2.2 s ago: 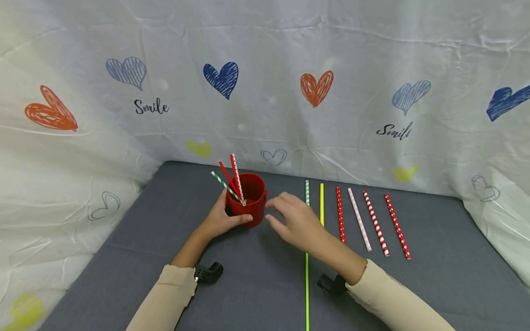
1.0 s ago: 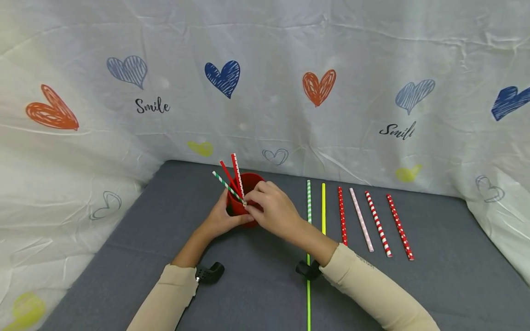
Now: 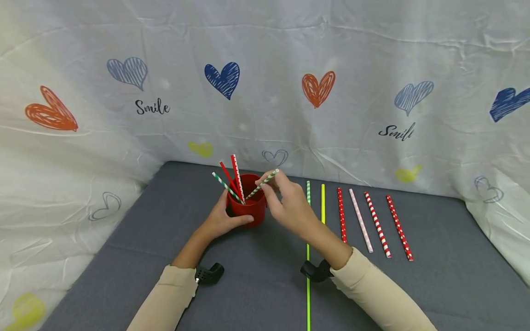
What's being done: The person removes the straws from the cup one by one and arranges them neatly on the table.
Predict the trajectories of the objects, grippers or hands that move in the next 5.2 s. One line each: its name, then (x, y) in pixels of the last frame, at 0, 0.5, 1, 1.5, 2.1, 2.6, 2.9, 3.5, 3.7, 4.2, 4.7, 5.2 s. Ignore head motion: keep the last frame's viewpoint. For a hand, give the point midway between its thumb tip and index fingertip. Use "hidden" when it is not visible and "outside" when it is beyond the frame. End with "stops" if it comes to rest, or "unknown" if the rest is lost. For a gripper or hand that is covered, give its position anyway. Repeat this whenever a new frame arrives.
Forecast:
light green and white striped straw: (261, 185) (274, 175) (282, 176) (285, 196) (295, 216) (300, 230) (304, 242) (316, 267) (318, 272) (324, 285) (326, 290) (326, 291)
right hand: (259, 185) (276, 171) (287, 169) (286, 177) (289, 193) (296, 204) (296, 216) (305, 242) (307, 248) (316, 263) (318, 269) (318, 273)

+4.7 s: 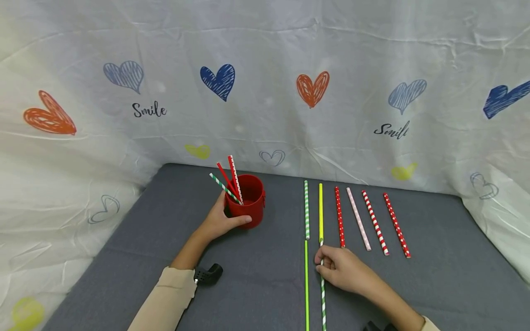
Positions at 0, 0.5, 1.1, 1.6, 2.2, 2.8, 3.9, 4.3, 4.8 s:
right hand: (315, 268) (315, 271) (316, 272) (315, 267) (308, 249) (287, 228) (244, 194) (237, 194) (235, 199)

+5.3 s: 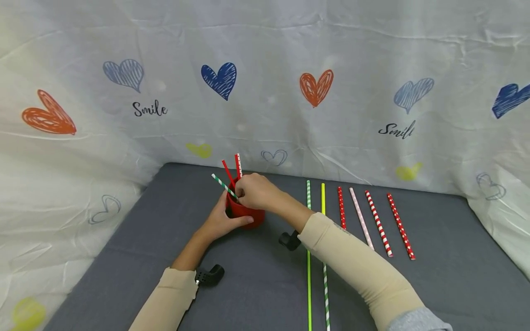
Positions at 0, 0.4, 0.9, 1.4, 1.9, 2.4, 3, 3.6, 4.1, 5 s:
dark green and white striped straw: (232, 192) (233, 189) (234, 186) (238, 178) (251, 165) (266, 156) (266, 169) (277, 193) (286, 207) (309, 239)
right hand: (237, 201) (239, 198) (240, 195) (242, 186) (249, 170) (260, 160) (263, 168) (273, 178) (281, 194) (302, 235)

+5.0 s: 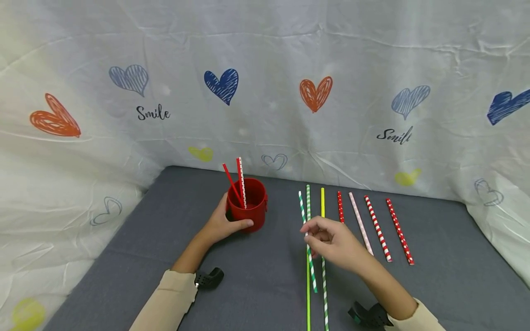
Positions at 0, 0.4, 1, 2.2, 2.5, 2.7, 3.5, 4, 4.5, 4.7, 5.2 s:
dark green and white striped straw: (308, 242) (319, 257) (330, 272) (348, 299) stops
right hand: (301, 238) (312, 250) (324, 268) (341, 300) (344, 302) (344, 302) (340, 294) (320, 282) (296, 262) (288, 249) (263, 209)

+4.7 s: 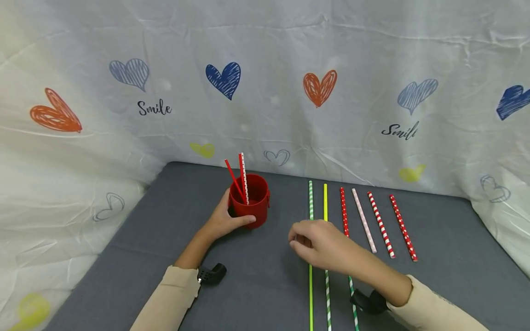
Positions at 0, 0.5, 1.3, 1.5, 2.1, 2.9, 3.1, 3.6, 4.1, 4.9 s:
white straw with red pattern: (245, 180) (245, 180) (246, 180) (246, 180) (234, 183) (238, 192) (244, 198) (258, 197) (257, 193) (289, 171)
right hand: (290, 246) (265, 205) (239, 185) (242, 185) (234, 194) (237, 200) (244, 203) (255, 199) (256, 195) (299, 164)

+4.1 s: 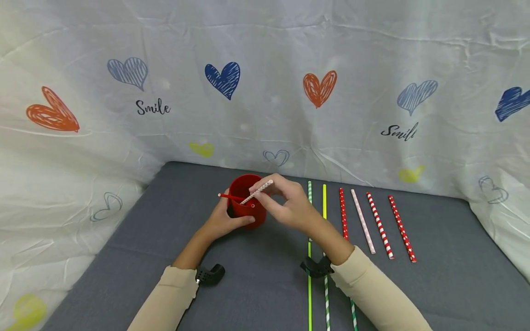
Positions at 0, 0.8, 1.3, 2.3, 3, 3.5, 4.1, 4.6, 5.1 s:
white straw with red pattern: (256, 193) (288, 172) (294, 173) (303, 193) (324, 215) (345, 233) (363, 266) (370, 285) (381, 299)
right hand: (255, 196) (299, 164) (301, 165) (304, 180) (328, 198) (347, 214) (359, 243) (362, 263) (371, 276)

